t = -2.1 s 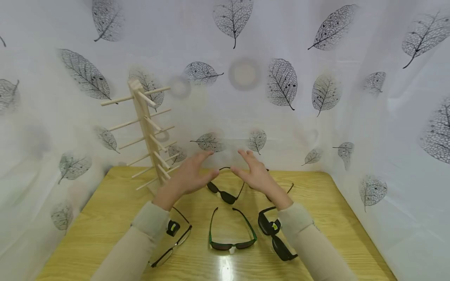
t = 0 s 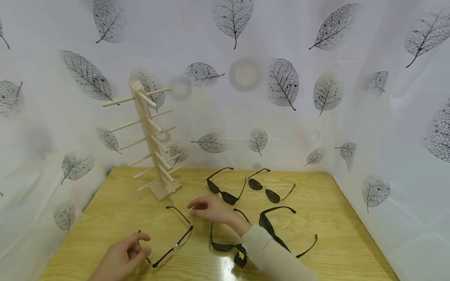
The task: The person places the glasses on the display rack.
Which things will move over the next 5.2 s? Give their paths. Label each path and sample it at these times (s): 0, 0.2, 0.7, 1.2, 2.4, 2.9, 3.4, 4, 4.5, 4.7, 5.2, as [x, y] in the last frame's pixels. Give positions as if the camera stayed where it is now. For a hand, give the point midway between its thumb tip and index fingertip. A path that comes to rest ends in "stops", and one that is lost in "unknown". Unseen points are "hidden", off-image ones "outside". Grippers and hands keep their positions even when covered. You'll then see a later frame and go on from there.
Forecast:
thin-framed clear eyeglasses: [175, 247] [175, 247] [175, 247] [175, 247] [176, 247] [175, 239] [178, 232] [180, 219] [180, 207] [180, 201] [179, 193]
left hand: [151, 245] [151, 247] [152, 253] [154, 257] [153, 259] [151, 248] [153, 239] [155, 223] [156, 212] [157, 206] [159, 195]
right hand: [188, 210] [187, 214] [185, 219] [184, 224] [185, 226] [186, 219] [189, 210] [193, 198] [192, 187] [193, 182] [192, 175]

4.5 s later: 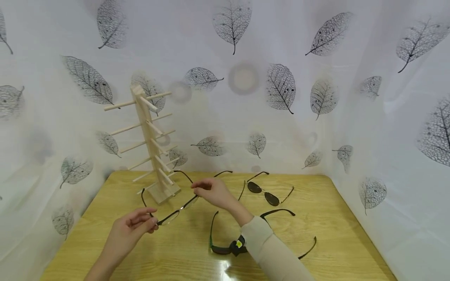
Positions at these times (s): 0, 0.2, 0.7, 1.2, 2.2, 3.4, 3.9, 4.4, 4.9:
thin-framed clear eyeglasses: [180, 209] [180, 204] [179, 195] [177, 191] [171, 183] stops
left hand: [156, 215] [157, 208] [158, 198] [155, 193] [148, 185] [147, 184] [147, 185] [145, 198] [165, 208]
right hand: [192, 189] [192, 185] [192, 178] [188, 175] [181, 169] [180, 168] [180, 167] [191, 166] [215, 172]

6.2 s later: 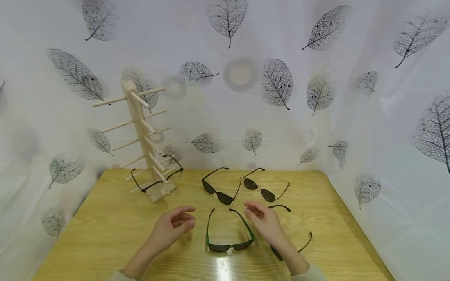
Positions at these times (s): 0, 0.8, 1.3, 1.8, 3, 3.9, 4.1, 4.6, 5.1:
green-framed sunglasses: [231, 246] [231, 246] [231, 246] [231, 246] [228, 244] [222, 224] [218, 219] [207, 207] [194, 198]
left hand: [195, 217] [205, 229] [208, 232] [210, 235] [207, 233] [198, 217] [193, 212] [179, 202] [165, 195]
right hand: [243, 208] [245, 228] [244, 231] [244, 232] [242, 228] [236, 208] [232, 201] [221, 188] [207, 178]

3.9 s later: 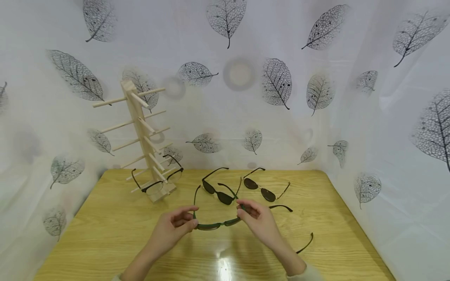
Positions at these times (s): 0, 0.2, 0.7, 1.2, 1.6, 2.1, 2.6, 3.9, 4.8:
green-framed sunglasses: [222, 224] [218, 218] [207, 207] [194, 198] [184, 193] [174, 186] [168, 178] [162, 167] [161, 168]
left hand: [198, 216] [193, 211] [179, 201] [164, 195] [153, 192] [143, 185] [138, 178] [134, 167] [133, 168]
right hand: [236, 207] [232, 201] [220, 188] [206, 178] [196, 172] [184, 165] [179, 158] [170, 152] [168, 153]

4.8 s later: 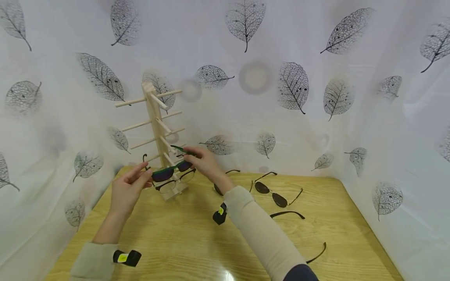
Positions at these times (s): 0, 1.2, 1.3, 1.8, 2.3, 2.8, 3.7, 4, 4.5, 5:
left hand: [150, 167] [151, 167] [150, 168] [148, 171] [151, 192] [180, 198] [205, 188] [210, 186] [216, 183] [218, 181]
right hand: [183, 153] [183, 152] [183, 152] [187, 152] [204, 152] [224, 162] [244, 186] [245, 190] [245, 196] [244, 198]

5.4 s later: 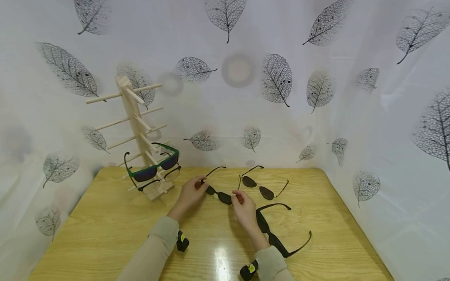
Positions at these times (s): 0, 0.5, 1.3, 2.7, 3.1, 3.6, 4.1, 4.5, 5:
black oval sunglasses: [217, 193] [217, 193] [219, 192] [227, 181] [224, 174] [214, 167] [202, 164] [192, 164] [181, 162]
left hand: [207, 180] [207, 182] [207, 182] [211, 172] [203, 165] [191, 160] [176, 160] [164, 162] [149, 162]
right hand: [232, 195] [233, 194] [234, 191] [245, 170] [242, 162] [232, 153] [219, 148] [210, 145] [197, 142]

